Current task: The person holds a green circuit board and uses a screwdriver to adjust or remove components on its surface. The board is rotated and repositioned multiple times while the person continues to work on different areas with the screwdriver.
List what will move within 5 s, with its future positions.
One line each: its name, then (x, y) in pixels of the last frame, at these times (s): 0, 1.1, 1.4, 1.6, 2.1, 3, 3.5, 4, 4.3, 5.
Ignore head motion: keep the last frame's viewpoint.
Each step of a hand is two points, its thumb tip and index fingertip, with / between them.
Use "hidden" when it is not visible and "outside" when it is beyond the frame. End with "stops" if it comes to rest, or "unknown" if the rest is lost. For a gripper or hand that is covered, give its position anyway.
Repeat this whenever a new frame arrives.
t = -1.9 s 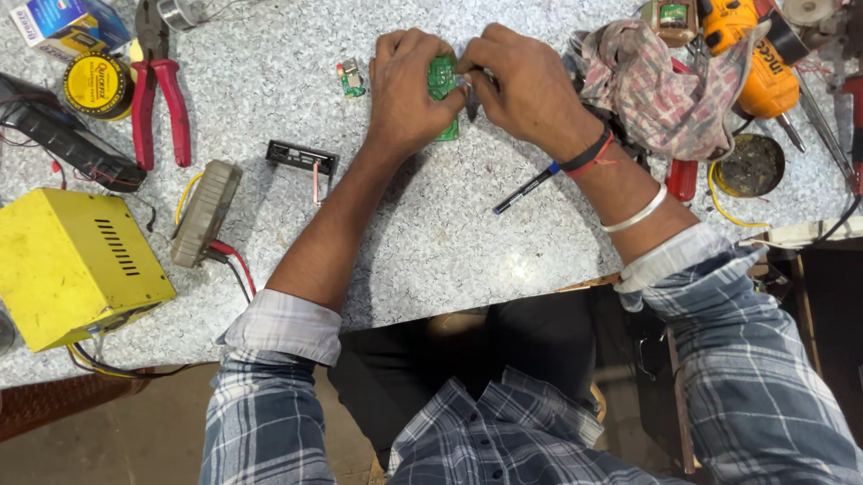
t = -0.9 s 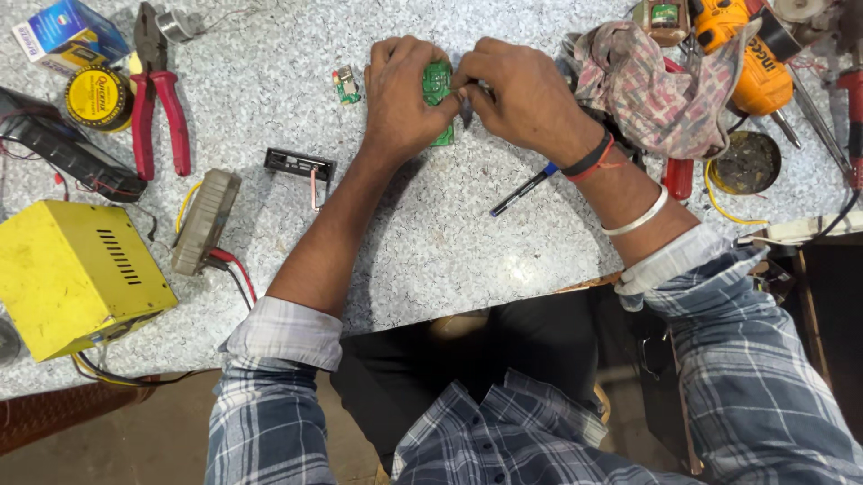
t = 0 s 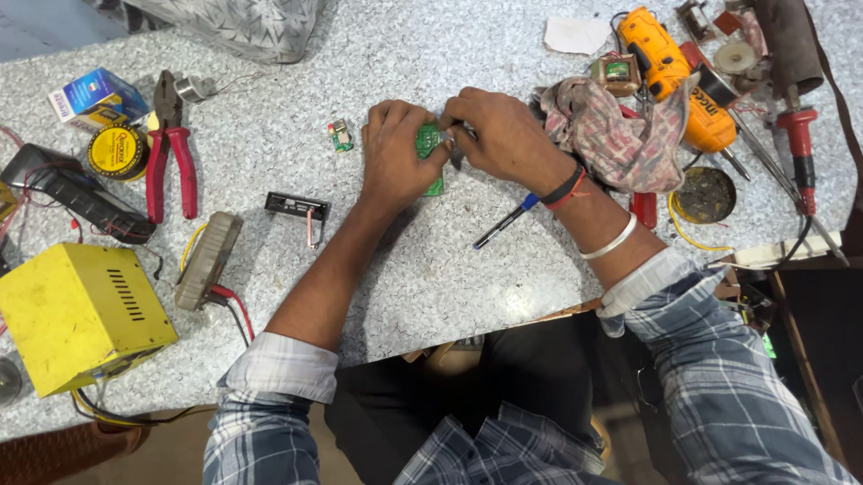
left hand: (446, 148)/(432, 121) (447, 150)/(434, 121) (450, 146)/(435, 121) (449, 148)/(436, 122) (451, 146)/(435, 122) (450, 147)/(440, 122) (451, 150)/(442, 123) (450, 149)/(442, 124) (451, 147)/(440, 123) (436, 128)/(437, 123)

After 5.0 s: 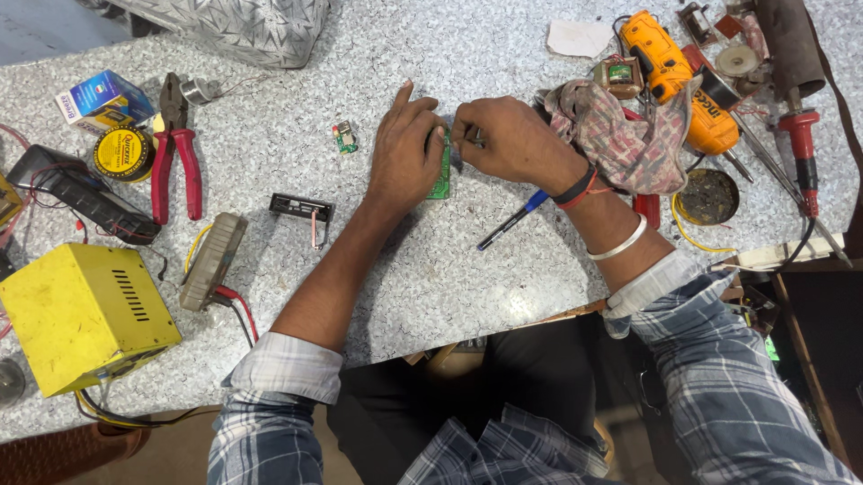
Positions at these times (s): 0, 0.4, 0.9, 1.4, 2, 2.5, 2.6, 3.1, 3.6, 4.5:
small screwdriver: (473, 137) (471, 145) (471, 145) (474, 148) (476, 155) (474, 147) (475, 142) (475, 142) (474, 144) (475, 149)
right hand: (463, 149)/(462, 141) (465, 154)/(463, 147) (461, 157)/(463, 149) (461, 164)/(464, 156) (464, 174)/(466, 167) (464, 167)/(467, 159) stops

